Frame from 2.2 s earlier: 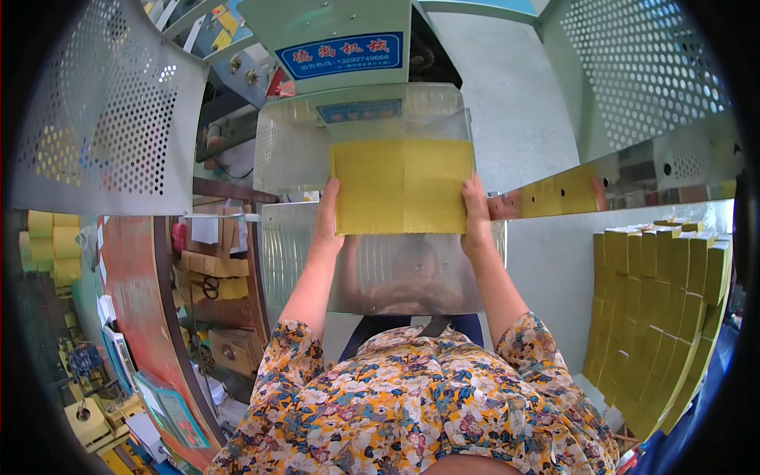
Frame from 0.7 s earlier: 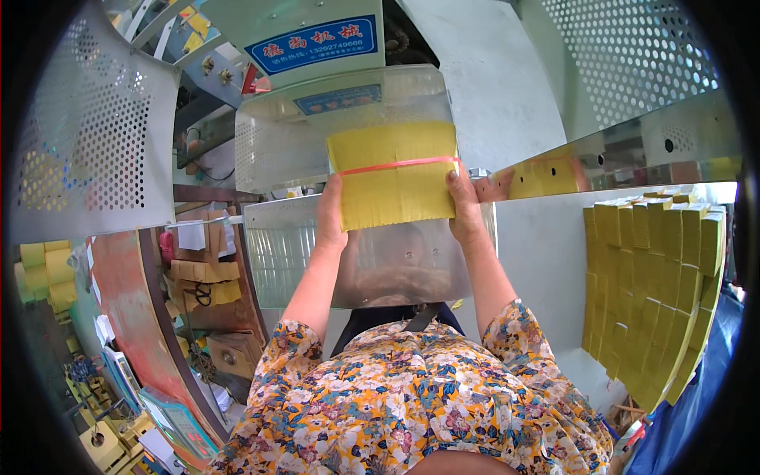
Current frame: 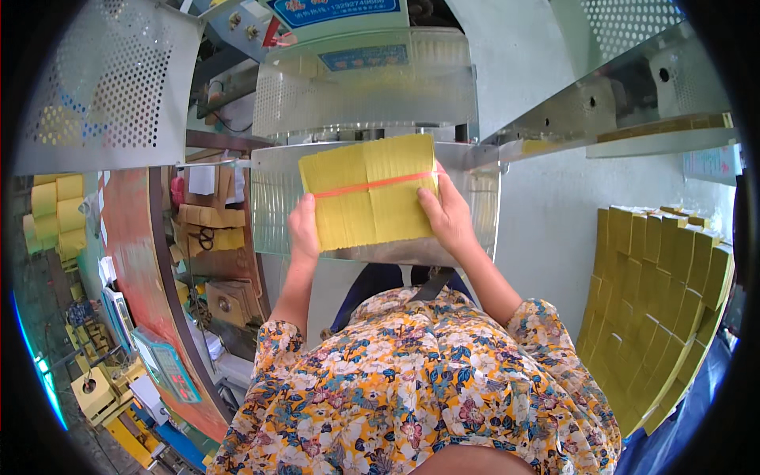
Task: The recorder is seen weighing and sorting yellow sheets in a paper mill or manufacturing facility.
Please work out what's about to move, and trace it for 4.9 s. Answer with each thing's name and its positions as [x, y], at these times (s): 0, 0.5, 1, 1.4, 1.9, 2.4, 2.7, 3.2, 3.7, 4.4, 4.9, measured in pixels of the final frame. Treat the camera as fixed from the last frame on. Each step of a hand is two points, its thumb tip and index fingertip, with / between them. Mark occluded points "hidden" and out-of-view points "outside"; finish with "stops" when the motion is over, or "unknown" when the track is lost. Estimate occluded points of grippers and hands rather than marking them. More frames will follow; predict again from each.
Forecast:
strapped bundle of yellow paper: [370, 192] [386, 205] [388, 203] [378, 205] [363, 206] [365, 207] [358, 207] [367, 203] [368, 223] [362, 221] [362, 220]
left hand: [306, 195]/[325, 192] [306, 198]/[314, 185] [307, 175]/[334, 179] [294, 212]/[305, 181] [354, 246]/[341, 192] [347, 252]/[324, 194] [254, 228]/[259, 185] [304, 195]/[326, 188] [287, 209]/[307, 202] [303, 224]/[315, 212] [303, 228]/[316, 216]
right hand: [424, 187]/[431, 164] [463, 195]/[456, 196] [459, 184]/[446, 178] [464, 197]/[458, 172] [364, 219]/[374, 172] [337, 208]/[339, 165] [467, 182]/[470, 150] [442, 183]/[426, 185] [439, 244]/[431, 235] [426, 272]/[430, 251] [425, 266]/[424, 257]

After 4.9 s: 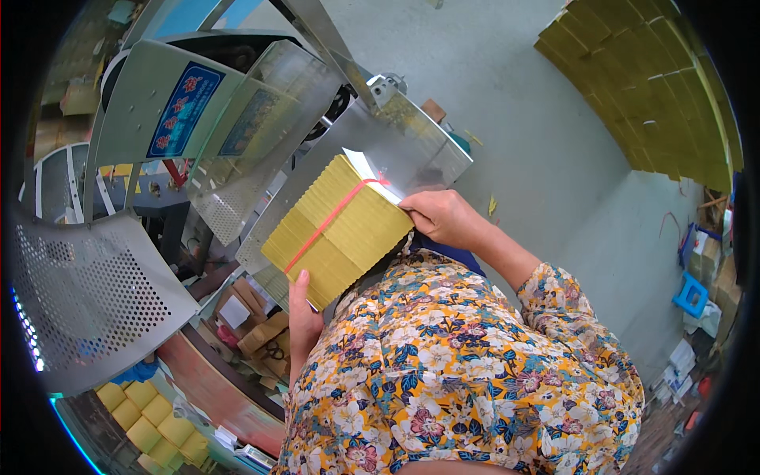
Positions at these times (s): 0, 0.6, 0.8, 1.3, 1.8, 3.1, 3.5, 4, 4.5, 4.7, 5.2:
strapped bundle of yellow paper: [338, 228] [339, 230] [336, 230] [338, 236] [515, 166] hidden hidden hidden hidden hidden hidden
left hand: [303, 274]/[309, 258] [305, 274]/[310, 259] [300, 272]/[308, 258] [305, 251]/[317, 234] [485, 128]/[495, 123] unknown
right hand: [413, 214]/[405, 209] [415, 219]/[414, 217] [419, 220]/[414, 217] [369, 183]/[364, 170] [547, 145]/[533, 133] unknown

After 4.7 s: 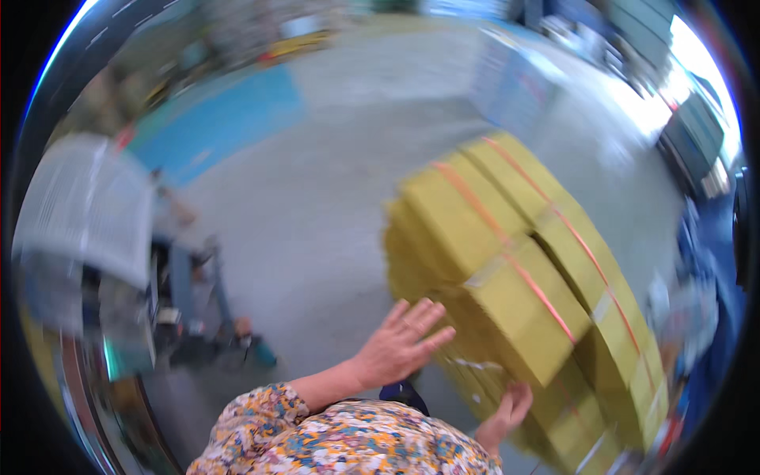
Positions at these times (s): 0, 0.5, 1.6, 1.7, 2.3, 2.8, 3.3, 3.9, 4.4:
left hand: [424, 350]/[445, 325] [247, 453]/[230, 438] unknown
right hand: [511, 392]/[520, 380] [241, 392]/[234, 384] outside outside unknown

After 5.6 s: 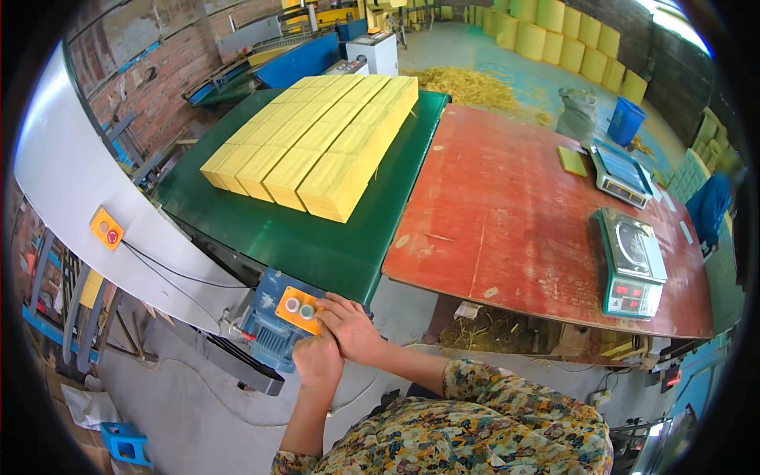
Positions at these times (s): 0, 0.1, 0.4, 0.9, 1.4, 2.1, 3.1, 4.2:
stack of yellow paper sheets: [331, 191] [331, 191] [331, 191] [331, 191] [331, 191] [331, 191] [331, 191] [526, 245]
left hand: [330, 338]/[319, 324] [330, 339]/[319, 323] [328, 338]/[317, 323] [327, 338]/[316, 322] [326, 340]/[315, 321] [328, 342]/[315, 319] [323, 339]/[307, 315] [522, 247]/[519, 217]
right hand: [327, 332]/[318, 314] [326, 331]/[318, 313] [324, 331]/[317, 314] [323, 331]/[316, 314] [322, 331]/[316, 314] [322, 332]/[315, 316] [378, 343]/[365, 324] [517, 338]/[510, 330]

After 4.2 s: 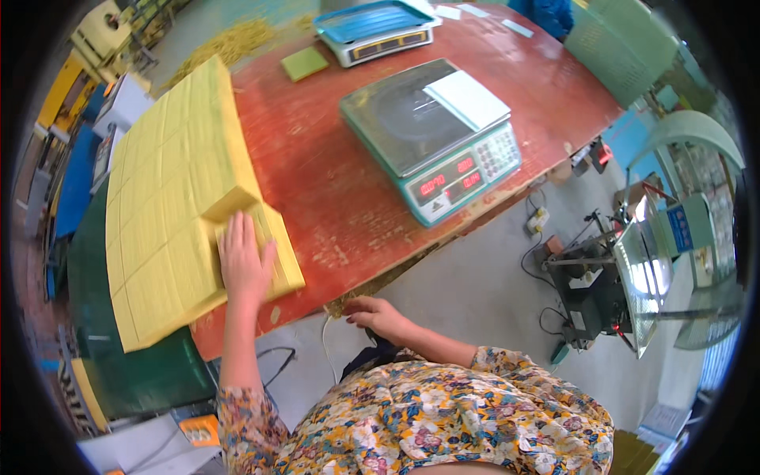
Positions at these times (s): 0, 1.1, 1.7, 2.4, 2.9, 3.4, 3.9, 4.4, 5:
stack of white cards: [467, 100] [470, 103] [582, 112] [575, 217] hidden hidden hidden hidden hidden
stack of yellow paper sheets: [261, 252] [285, 265] stops
left hand: [270, 243]/[246, 216] [460, 98]/[444, 99] [510, 138]/[508, 132] [532, 184]/[544, 152] [535, 185]/[547, 160] [556, 182]/[555, 154] [474, 222]/[480, 205] [550, 319]/[554, 316] [593, 354]/[602, 339]
right hand: [352, 316]/[344, 307] [481, 113]/[474, 116] [588, 135]/[586, 128] [574, 227]/[572, 230] [548, 168]/[543, 168] [532, 236]/[529, 237] [433, 289]/[424, 285] [526, 324]/[522, 318] [585, 372]/[583, 369]

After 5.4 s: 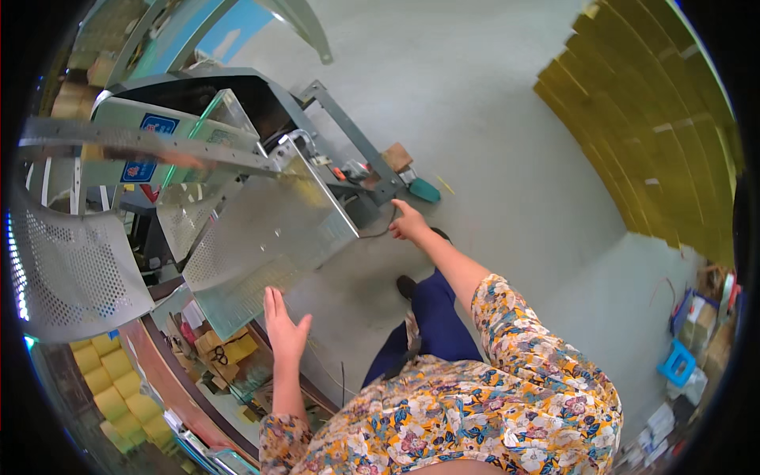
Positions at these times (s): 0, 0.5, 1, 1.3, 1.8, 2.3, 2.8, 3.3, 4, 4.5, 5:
stack of yellow paper sheets: outside outside outside outside outside outside outside outside outside stops
left hand: [304, 319]/[273, 292] [309, 327]/[277, 297] [338, 318]/[299, 301] [354, 424]/[326, 427] outside outside outside outside outside outside outside
right hand: [394, 224]/[391, 201] [375, 194]/[369, 177] [432, 258]/[430, 259] [386, 318]/[385, 314] [345, 448]/[348, 446] outside outside outside outside outside outside

